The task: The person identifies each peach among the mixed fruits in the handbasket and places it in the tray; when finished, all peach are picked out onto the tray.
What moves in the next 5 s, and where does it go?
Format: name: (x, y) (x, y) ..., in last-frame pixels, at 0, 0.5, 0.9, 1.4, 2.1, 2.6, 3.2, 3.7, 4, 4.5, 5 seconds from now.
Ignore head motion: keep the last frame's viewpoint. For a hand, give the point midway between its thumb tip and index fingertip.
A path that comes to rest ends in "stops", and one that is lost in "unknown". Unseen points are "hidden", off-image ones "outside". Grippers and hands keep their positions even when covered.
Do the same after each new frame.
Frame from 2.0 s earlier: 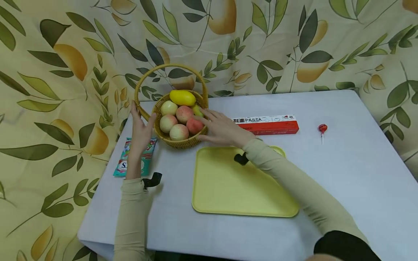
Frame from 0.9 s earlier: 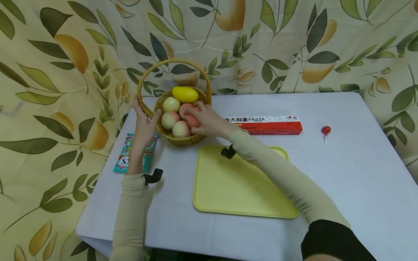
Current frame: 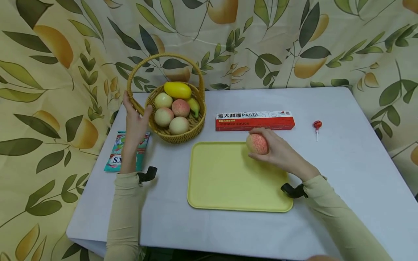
pink and cream peach: (257, 144) (260, 151) (260, 154) (261, 153) (265, 152) stops
pink and cream peach: (179, 125) (179, 125) (179, 125) (179, 125) (179, 125) (179, 125) (178, 128) (179, 123) (183, 123) (217, 148) (255, 162)
right hand: (256, 145) (260, 150) (261, 153) (263, 153) (254, 142) (226, 134) (179, 127) (181, 125) (183, 124) (216, 149) (251, 164)

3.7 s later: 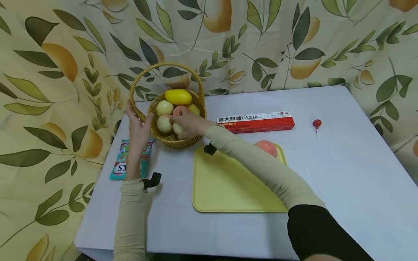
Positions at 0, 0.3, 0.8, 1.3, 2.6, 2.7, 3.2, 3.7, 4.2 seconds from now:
pink and cream peach: (180, 128) (184, 127) (218, 149) (255, 161) (273, 179) stops
right hand: (182, 130) (184, 128) (217, 151) (252, 164) (272, 181) (272, 181) (260, 173) (184, 135) (167, 130)

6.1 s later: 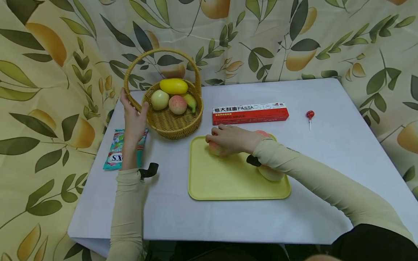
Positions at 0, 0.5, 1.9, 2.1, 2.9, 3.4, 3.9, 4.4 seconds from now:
pink and cream peach: (178, 104) (178, 104) (177, 105) (179, 113) (189, 108) (208, 119) (219, 140) hidden
right hand: (222, 149) (223, 154) (181, 108) (181, 115) (192, 115) (212, 129) (219, 144) unknown

